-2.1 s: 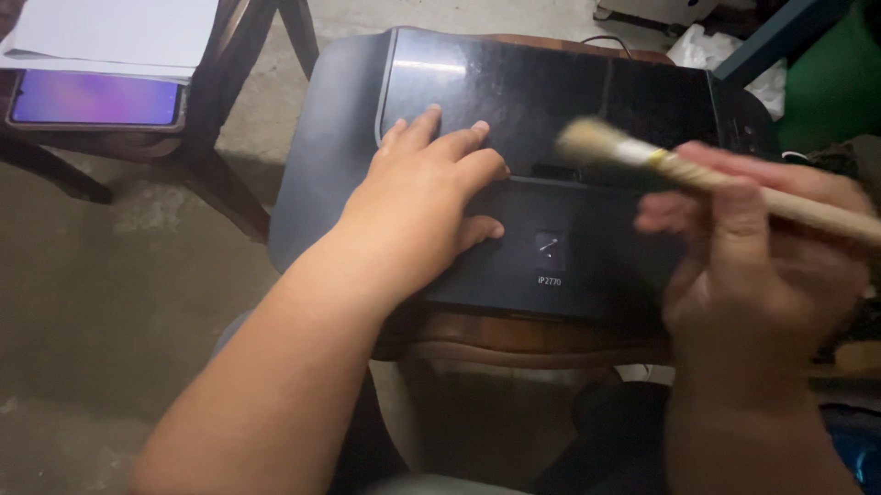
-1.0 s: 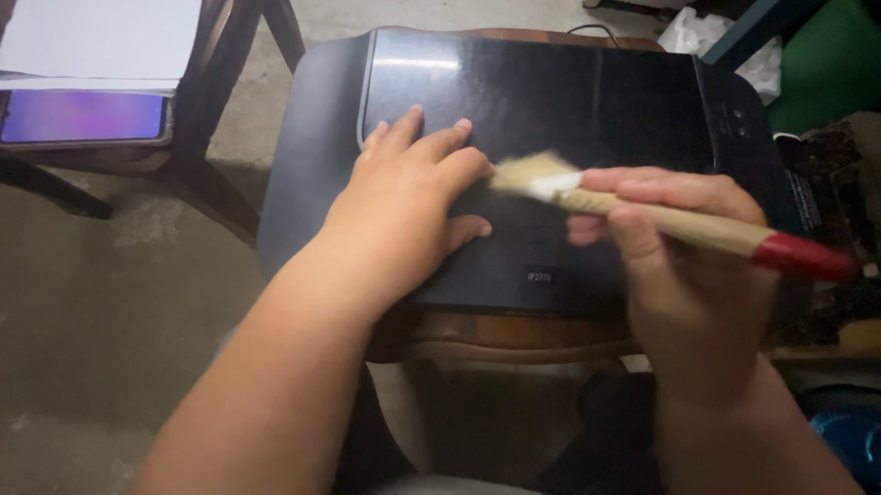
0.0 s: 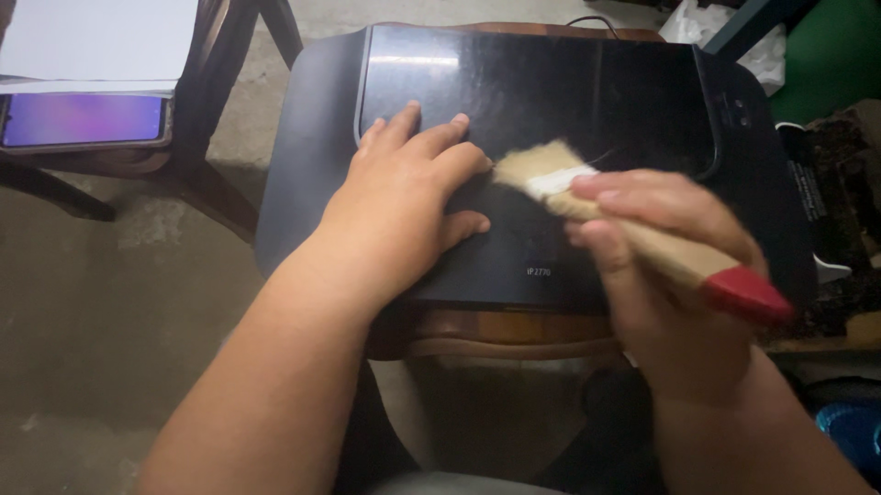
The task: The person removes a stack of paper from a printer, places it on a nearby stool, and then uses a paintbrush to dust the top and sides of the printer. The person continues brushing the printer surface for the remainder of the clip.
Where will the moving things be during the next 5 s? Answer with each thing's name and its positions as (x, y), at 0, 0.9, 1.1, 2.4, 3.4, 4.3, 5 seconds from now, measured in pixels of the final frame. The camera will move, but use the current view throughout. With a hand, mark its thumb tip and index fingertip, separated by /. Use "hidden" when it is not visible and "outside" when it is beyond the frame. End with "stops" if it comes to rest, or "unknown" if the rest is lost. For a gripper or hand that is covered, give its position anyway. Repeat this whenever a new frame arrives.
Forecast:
wooden paintbrush with red-tipped handle: (633, 231) (690, 207) (658, 226) (694, 208) (633, 214) (621, 223) (745, 200)
right hand: (594, 224)/(616, 200) (637, 194)/(665, 176) (625, 212)/(648, 191) (636, 196)/(660, 177) (612, 206)/(626, 189) (592, 213)/(607, 200) (683, 171)/(712, 168)

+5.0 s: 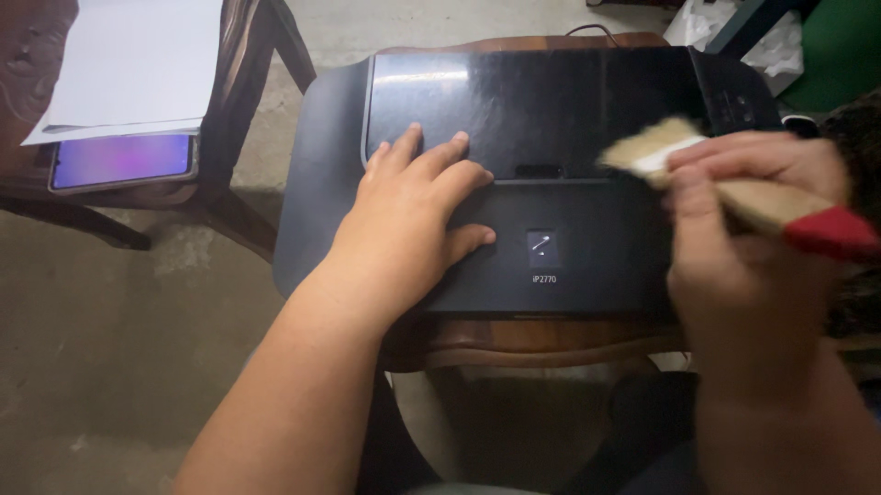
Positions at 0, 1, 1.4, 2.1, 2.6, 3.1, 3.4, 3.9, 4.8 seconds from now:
wooden paintbrush with red-tipped handle: (730, 193) (299, 67) outside outside (354, 20) outside outside (314, 44) (608, 210)
left hand: (485, 237)/(483, 173) (351, 108)/(319, 61) (366, 14)/outside (358, 33)/outside (358, 70)/(356, 35) (357, 26)/outside (354, 14)/outside (350, 98)/(327, 59) (485, 209)/(465, 154)
right hand: (669, 169)/(695, 164) (562, 217)/(582, 156) (563, 223)/(582, 166) (557, 223)/(575, 181) (557, 225)/(572, 186) (557, 227)/(568, 192) (557, 224)/(567, 192) (558, 223)/(569, 191) (589, 189)/(578, 184)

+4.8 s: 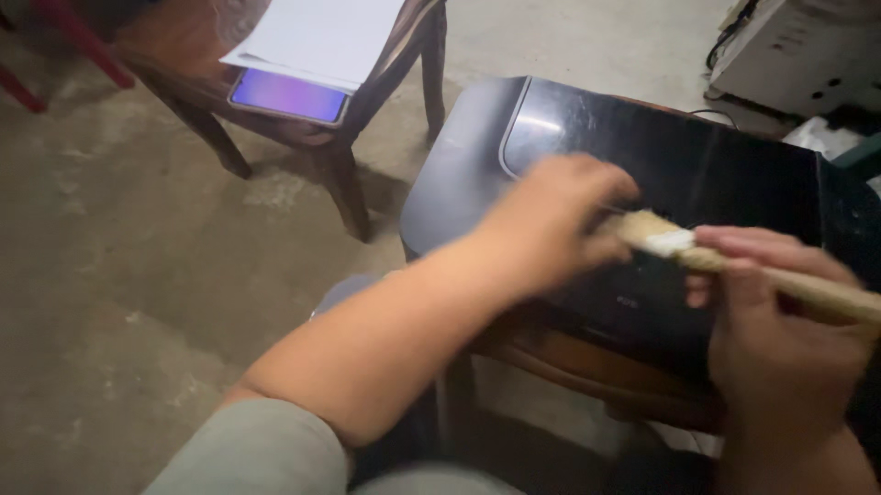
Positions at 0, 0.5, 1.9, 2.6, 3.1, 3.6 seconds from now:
wooden paintbrush with red-tipped handle: (750, 272) (758, 221) outside outside outside outside
left hand: (616, 242)/(619, 191) (531, 181)/(519, 127) (528, 196)/(524, 129) (623, 272)/(644, 202) (633, 277)/(658, 210) (635, 280)/(659, 210)
right hand: (740, 250)/(727, 243) (796, 215)/(767, 232) outside/(871, 249) outside outside outside

